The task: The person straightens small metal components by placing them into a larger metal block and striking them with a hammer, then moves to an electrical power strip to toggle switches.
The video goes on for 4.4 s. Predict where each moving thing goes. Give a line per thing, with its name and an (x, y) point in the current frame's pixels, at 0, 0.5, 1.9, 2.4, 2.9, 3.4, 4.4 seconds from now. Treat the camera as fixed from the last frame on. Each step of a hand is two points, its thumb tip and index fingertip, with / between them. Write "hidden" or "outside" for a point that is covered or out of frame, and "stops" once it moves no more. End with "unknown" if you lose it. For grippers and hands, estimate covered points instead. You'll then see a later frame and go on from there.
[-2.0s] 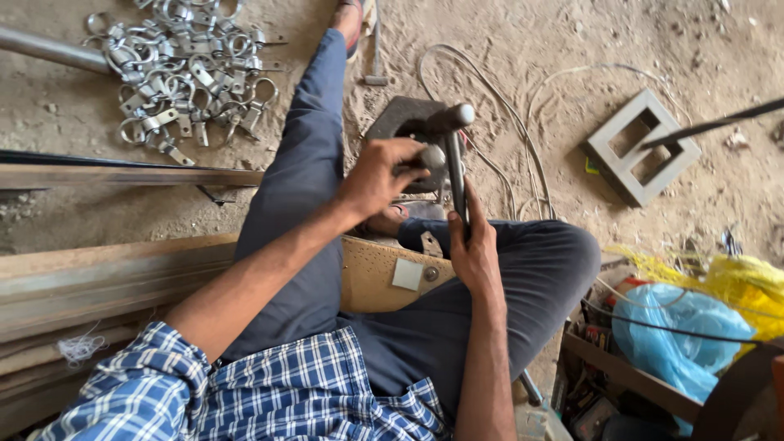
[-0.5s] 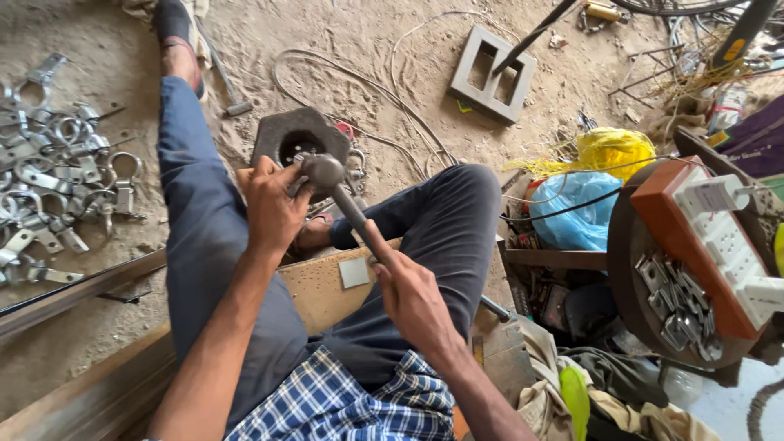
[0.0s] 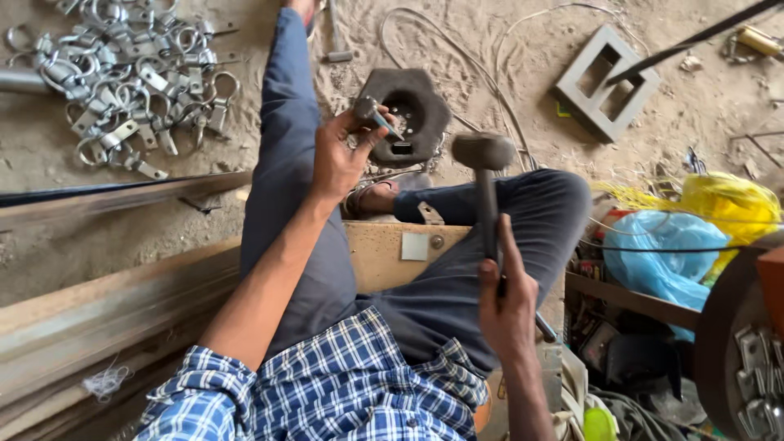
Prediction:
steel hammer: (486, 194) (542, 191) (528, 188) (526, 186) (527, 186) (524, 194) (502, 141)
bolt-shaped steel punch: (377, 118) (386, 121) (391, 124) (411, 126) (414, 122) (444, 152) (424, 116)
left hand: (386, 134)/(384, 115) (395, 135)/(393, 113) (401, 138)/(401, 121) (425, 140)/(419, 118) (427, 139)/(418, 120) (438, 155)/(447, 140) (431, 136)/(426, 110)
right hand: (488, 259)/(507, 218) (523, 252)/(549, 220) (514, 250)/(539, 216) (512, 250)/(537, 218) (514, 251)/(538, 217) (510, 260)/(537, 225) (504, 233)/(524, 181)

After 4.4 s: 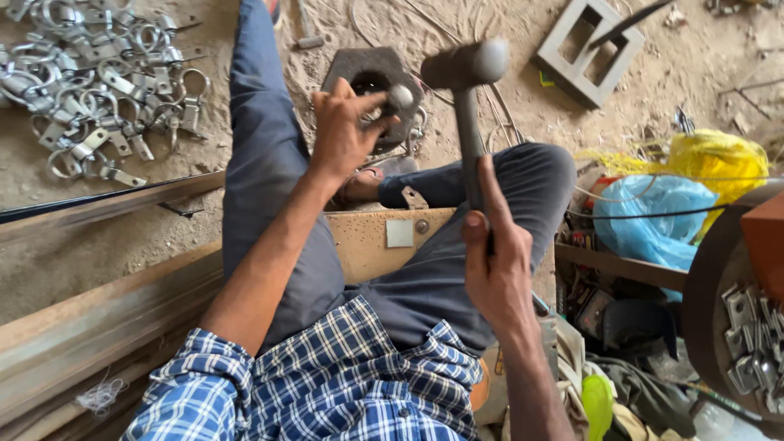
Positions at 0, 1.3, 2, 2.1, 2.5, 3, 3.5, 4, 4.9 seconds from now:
steel hammer: (467, 120) (451, 139) (439, 141) (435, 141) (438, 116) (436, 110) (417, 127) (415, 166) (415, 160)
bolt-shaped steel punch: (392, 103) (363, 114) (358, 110) (360, 110) (363, 113) (369, 121) (363, 123) (360, 127) (362, 133)
left hand: (402, 123)/(394, 97) (377, 127)/(371, 114) (368, 122)/(360, 110) (369, 126)/(361, 112) (374, 129)/(367, 114) (376, 133)/(373, 110) (376, 136)/(369, 121) (376, 139)/(368, 121) (386, 141)/(378, 119)
right hand: (477, 213)/(492, 159) (450, 200)/(464, 161) (441, 203)/(453, 166) (439, 204)/(451, 165) (451, 199)/(461, 147) (452, 198)/(460, 145) (441, 209)/(441, 157) (437, 225)/(456, 177) (430, 225)/(423, 235)

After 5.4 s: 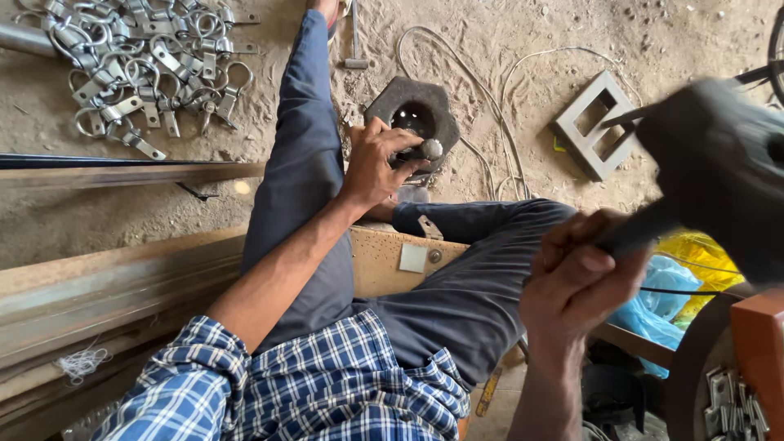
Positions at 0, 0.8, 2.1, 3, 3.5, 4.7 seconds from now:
steel hammer: (686, 190) (620, 188) (475, 226) (470, 218) stops
bolt-shaped steel punch: (420, 152) (419, 143) (392, 136) (368, 281) stops
left hand: (430, 167)/(420, 143) (429, 161)/(415, 139) (397, 141)/(398, 130) (422, 235)/(415, 218) (398, 168)/(407, 148) (402, 149)/(404, 138)
right hand: (577, 247)/(557, 237) (519, 216)/(511, 213) (483, 247)/(461, 260) (487, 227)/(450, 240) stops

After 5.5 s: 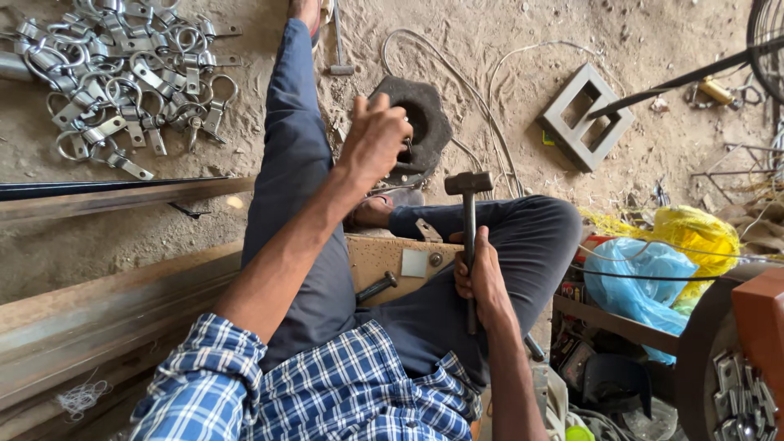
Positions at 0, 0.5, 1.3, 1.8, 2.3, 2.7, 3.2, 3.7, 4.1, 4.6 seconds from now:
steel hammer: (469, 220) (464, 221) (468, 221) (468, 202) (430, 162) (421, 153) (442, 153) (433, 162) (479, 117) (458, 151)
small metal piece: (405, 141) (404, 140) (404, 143) (406, 150) (410, 157) (409, 156) (410, 155) (409, 151) stops
left hand: (405, 133)/(406, 130) (404, 159)/(403, 146) (401, 177)/(403, 144) (411, 166)/(404, 154) (411, 170)/(403, 166) (412, 171)/(406, 163) (411, 171)/(406, 160) (411, 187)/(410, 152) (403, 185)/(407, 152) (404, 182)/(406, 148)
right hand: (484, 229)/(451, 240) (478, 232)/(448, 243) (483, 229)/(450, 240) (468, 228)/(450, 234) (437, 192)/(441, 184) (430, 190)/(429, 153) (449, 196)/(451, 154) (443, 200)/(441, 160) (486, 174)/(490, 130) (464, 189)/(465, 151)

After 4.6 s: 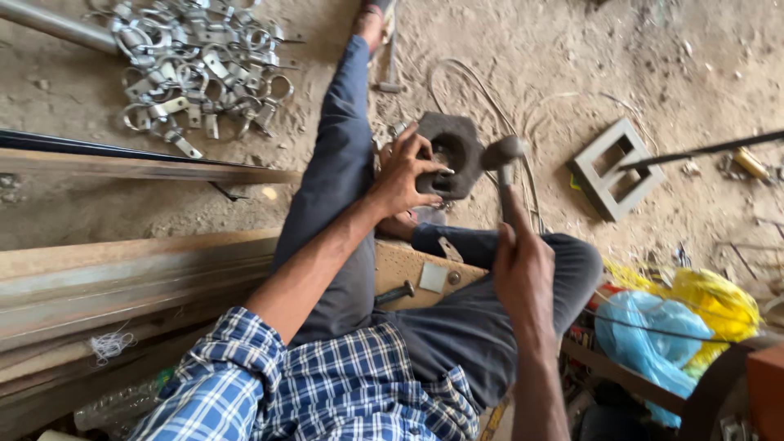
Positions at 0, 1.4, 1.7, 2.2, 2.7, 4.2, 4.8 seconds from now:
steel hammer: (506, 186) (546, 164) (525, 164) (489, 188) (487, 186) (504, 228) (506, 227)
bolt-shaped steel punch: (394, 294) (394, 294) (394, 294) (394, 294) (394, 294) (394, 294) (419, 291)
small metal piece: (446, 172) (448, 172) (447, 168) (447, 170) (448, 172) (450, 196) (452, 191)
left hand: (438, 205)/(447, 172) (438, 205)/(445, 173) (439, 201)/(442, 170) (438, 205)/(441, 172) (441, 204)/(442, 173) (463, 202)/(456, 173) (396, 289)/(393, 290)
right hand: (505, 223)/(514, 187) (520, 219)/(540, 177) (520, 217)/(536, 175) (491, 221)/(497, 181) (478, 211)/(488, 171) (498, 248)/(514, 222) (502, 247)/(516, 222)

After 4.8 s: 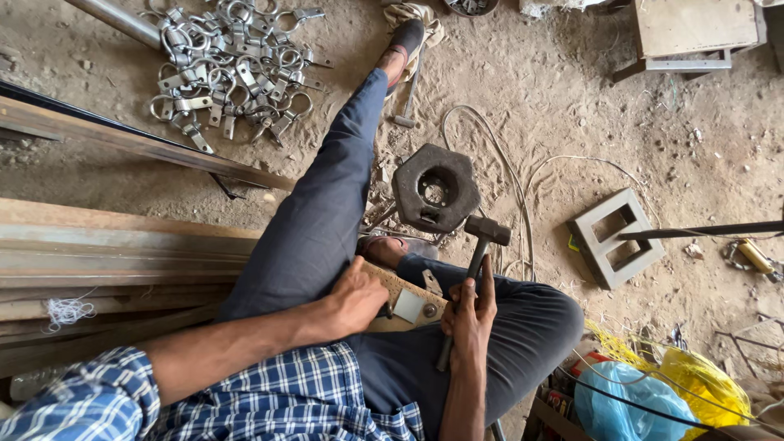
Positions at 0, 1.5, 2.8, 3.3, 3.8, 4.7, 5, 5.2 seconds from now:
steel hammer: (477, 260) (479, 254) (466, 234) (472, 241) (503, 250) (454, 237) stops
bolt-shaped steel punch: (383, 310) (433, 199) (427, 200) (422, 201) (422, 197) (428, 198) stops
left hand: (365, 306)/(362, 306) (436, 215)/(436, 190) (441, 220)/(440, 199) (437, 218)/(439, 196) stops
right hand: (468, 278)/(489, 257) (477, 277)/(486, 257) (461, 262)/(459, 275) (453, 274)/(458, 271) (482, 283)/(476, 290) (445, 265)/(452, 271) (447, 262)/(455, 268) (448, 260)/(451, 273)

